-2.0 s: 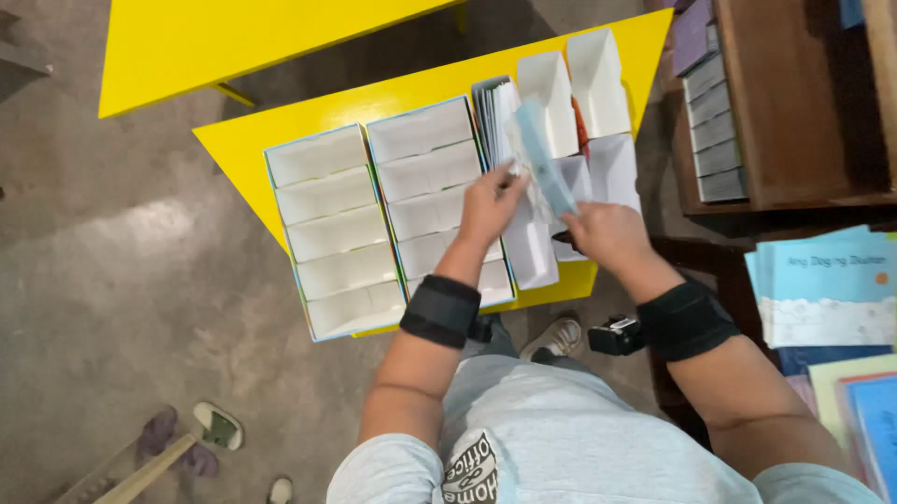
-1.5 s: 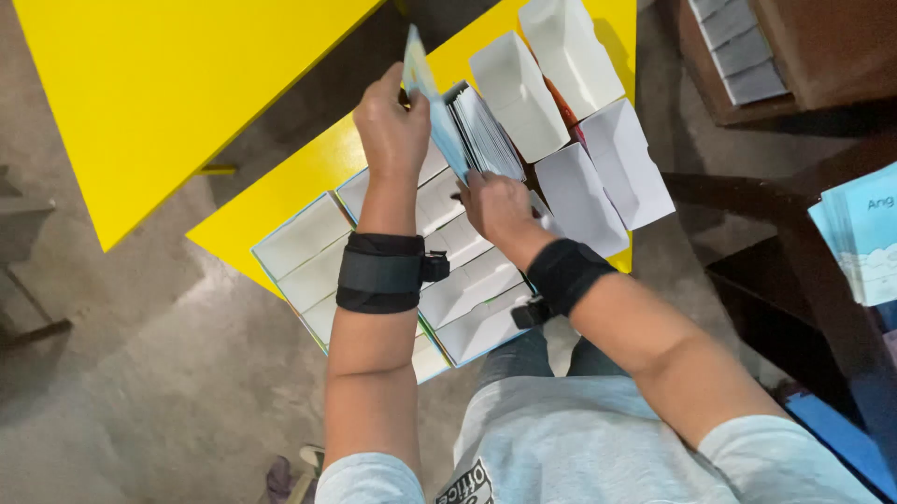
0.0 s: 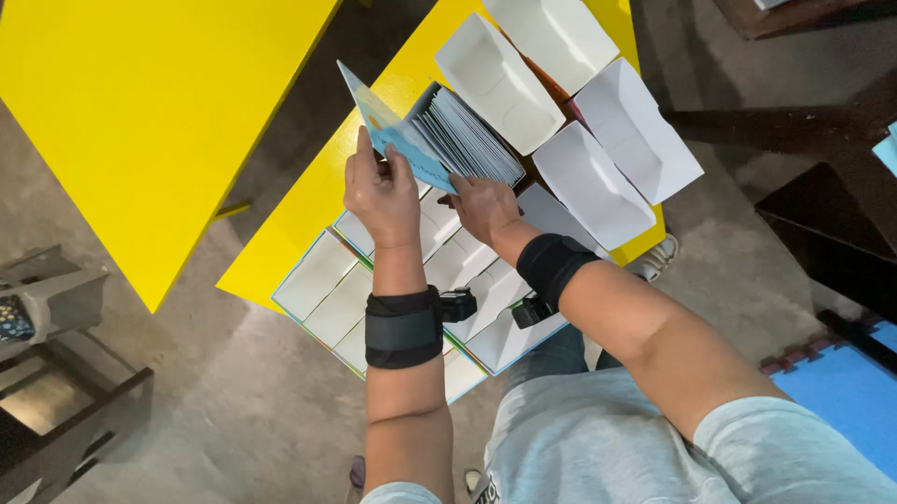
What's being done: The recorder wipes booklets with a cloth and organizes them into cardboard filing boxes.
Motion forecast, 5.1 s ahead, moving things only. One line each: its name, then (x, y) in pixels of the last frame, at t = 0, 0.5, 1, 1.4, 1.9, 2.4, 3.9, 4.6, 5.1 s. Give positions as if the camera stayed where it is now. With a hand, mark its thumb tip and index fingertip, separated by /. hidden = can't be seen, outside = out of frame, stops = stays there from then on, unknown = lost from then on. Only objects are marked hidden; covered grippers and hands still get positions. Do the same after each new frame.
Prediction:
light blue booklet: (394, 134) (393, 130) (392, 127) (402, 133) (408, 140) (424, 111) (447, 105) (439, 152) (469, 150)
dark brown cloth: (446, 200) (442, 203) (442, 201) (449, 203) (463, 208) (474, 191) hidden (546, 213) (559, 205)
left hand: (389, 148)/(365, 126) (396, 152)/(370, 131) (401, 152)/(375, 131) (405, 153)/(380, 133) (412, 157)/(384, 139) (439, 144)/(454, 148) (442, 127)/(458, 136) (397, 131)/(387, 117) (467, 139)/(450, 118)
right hand: (448, 197)/(454, 184) (449, 202)/(448, 184) (451, 200)/(449, 177) (452, 200)/(455, 185) (468, 203)/(468, 190) (485, 183)/(485, 172) (482, 179)/(494, 179) (490, 212)/(489, 204) (504, 205)/(506, 185)

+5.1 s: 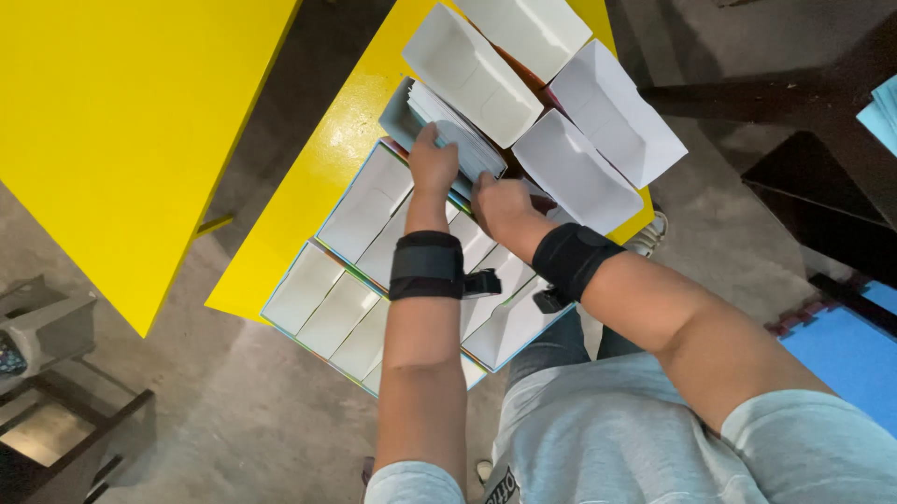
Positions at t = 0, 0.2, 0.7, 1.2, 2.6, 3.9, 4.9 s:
light blue booklet: hidden outside outside (878, 88) outside (820, 214) (818, 216)
dark brown cloth: (541, 204) (560, 214) (599, 254) (854, 268) outside outside outside
left hand: (449, 147)/(431, 127) (449, 153)/(419, 144) (440, 187)/(414, 179) (827, 123)/(738, 91) (789, 325)/(820, 290) (721, 304)/(751, 269) (720, 313)/(739, 285)
right hand: (488, 208)/(488, 189) (490, 208)/(490, 201) (581, 259)/(598, 235) (864, 298)/(888, 269) (793, 438)/(817, 385) outside (812, 401)/outside

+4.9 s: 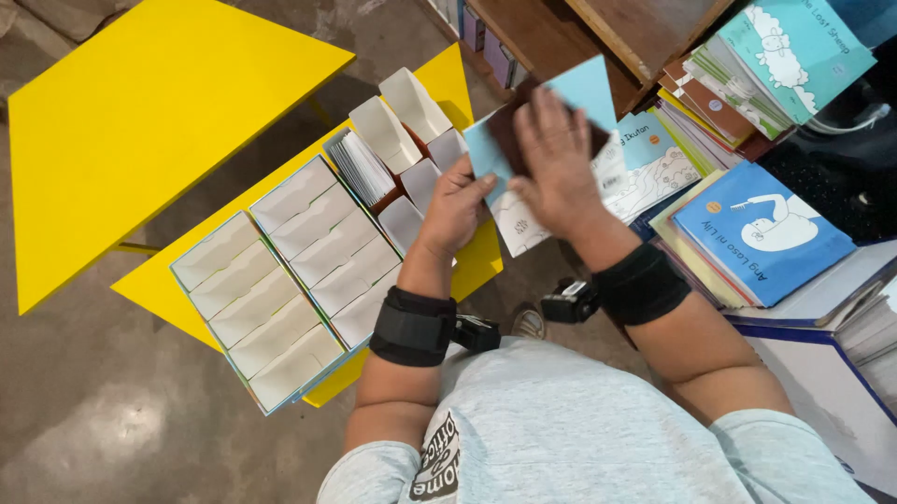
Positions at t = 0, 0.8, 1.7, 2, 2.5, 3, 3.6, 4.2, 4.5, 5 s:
light blue booklet: (547, 154) (502, 156) (427, 185) (378, 205) (289, 164) (277, 154) (290, 164) (292, 165) (339, 163) (331, 182)
dark brown cloth: (540, 129) (545, 146) (433, 211) (414, 245) (373, 214) (360, 220) (369, 225) (375, 222) (384, 225) (398, 231)
left hand: (493, 178)/(499, 155) (446, 156)/(449, 146) (410, 213)/(399, 177) (377, 221)/(345, 196) (275, 162)/(264, 146) (274, 154)/(253, 128) (287, 166)/(272, 146) (291, 163)/(280, 148) (300, 167)/(298, 157) (307, 163)/(328, 174)
right hand: (513, 173)/(534, 98) (562, 161)/(541, 123) (453, 218)/(426, 206) (404, 259)/(426, 239) (324, 209)/(329, 211) (313, 205)/(320, 203) (323, 212)/(329, 211) (331, 209)/(332, 208) (356, 198)/(359, 200) (357, 225)/(358, 228)

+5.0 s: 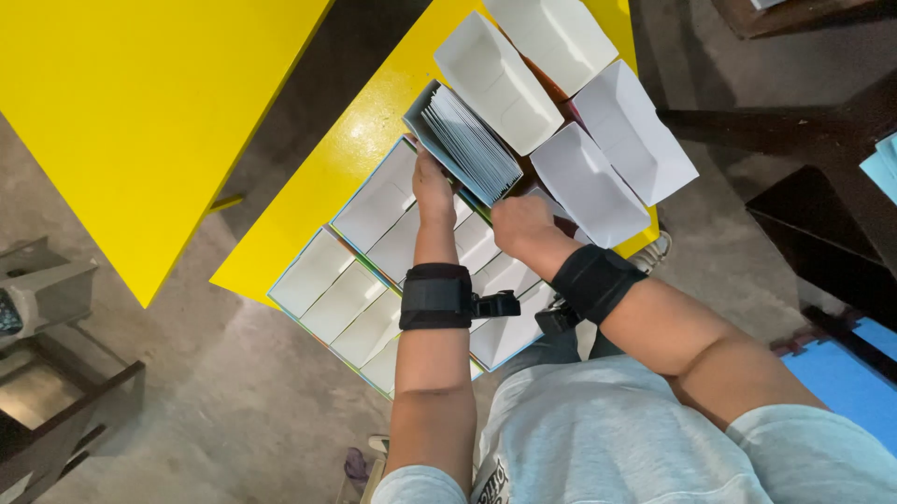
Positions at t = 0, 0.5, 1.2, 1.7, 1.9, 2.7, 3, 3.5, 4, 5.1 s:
light blue booklet: outside outside outside outside outside (889, 201) outside outside outside outside
dark brown cloth: (563, 224) (557, 207) (607, 231) (797, 227) outside outside outside outside outside (846, 409)
left hand: (421, 143)/(448, 147) (477, 168)/(458, 154) (485, 180)/(476, 167) (555, 153)/(538, 140) (779, 169)/(725, 177) (785, 246)/(798, 209) (794, 319)/(827, 269) (791, 372)/(831, 331) (794, 359)/(828, 310) (718, 323)/(741, 279)
right hand: (507, 225)/(506, 223) (503, 205)/(505, 203) (537, 223)/(540, 203) (787, 246)/(806, 216) outside outside outside outside outside (728, 445)/(772, 395)

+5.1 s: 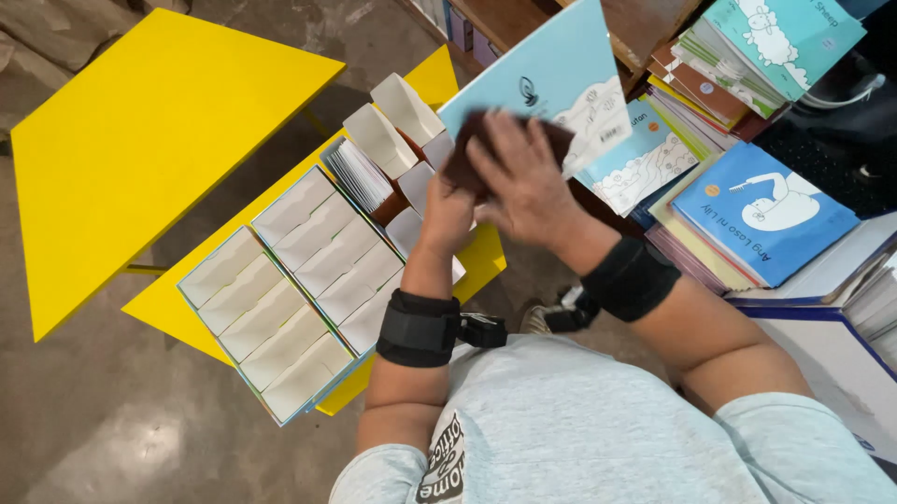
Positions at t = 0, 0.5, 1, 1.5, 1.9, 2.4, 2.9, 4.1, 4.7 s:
light blue booklet: (540, 105) (521, 119) (545, 140) (555, 159) (537, 169) (498, 213) (352, 219) (308, 179) (341, 195)
dark brown cloth: (505, 151) (497, 174) (513, 159) (554, 124) (576, 112) (552, 201) (383, 252) (332, 218) (342, 218)
left hand: (480, 176)/(481, 139) (472, 192)/(473, 159) (488, 196)/(496, 177) (503, 198)/(511, 174) (476, 201)/(486, 180) (437, 208)/(439, 185) (352, 218)/(342, 212) (293, 183)/(287, 173) (343, 214)/(331, 200)
right hand: (472, 211)/(471, 142) (478, 234)/(474, 164) (488, 226)/(491, 147) (519, 182)/(541, 106) (554, 145)/(586, 91) (550, 223)/(540, 205) (399, 258)/(392, 244) (346, 225)/(342, 214) (352, 226)/(355, 219)

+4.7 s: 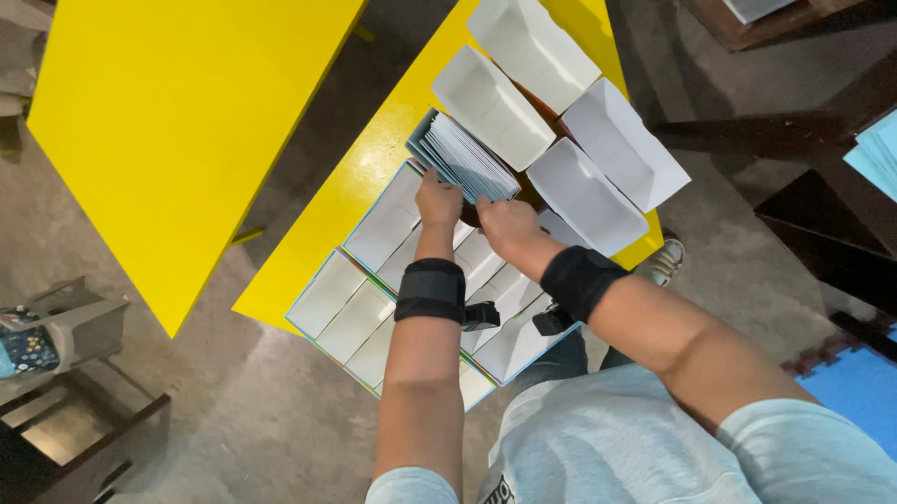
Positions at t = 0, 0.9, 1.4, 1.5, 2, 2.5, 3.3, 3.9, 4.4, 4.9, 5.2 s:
light blue booklet: (877, 151) (877, 151) (838, 97) (847, 117) outside outside outside (834, 166) (784, 194) (754, 201) (804, 174)
dark brown cloth: (471, 214) outside outside outside outside outside outside outside outside outside (881, 106)
left hand: (455, 186)/(434, 168) (837, 148)/(777, 117) (770, 130)/(743, 116) (756, 150)/(742, 132) (809, 238)/(828, 211) (783, 284)/(807, 259) (771, 261)/(774, 234) (724, 279)/(731, 251) (707, 313)/(718, 286) (701, 314)/(708, 286) (733, 314)/(771, 280)
right hand: (487, 223)/(488, 212) outside outside outside outside outside (802, 369)/(870, 304) outside (838, 336)/outside (855, 261)/outside (792, 196)/(856, 64)

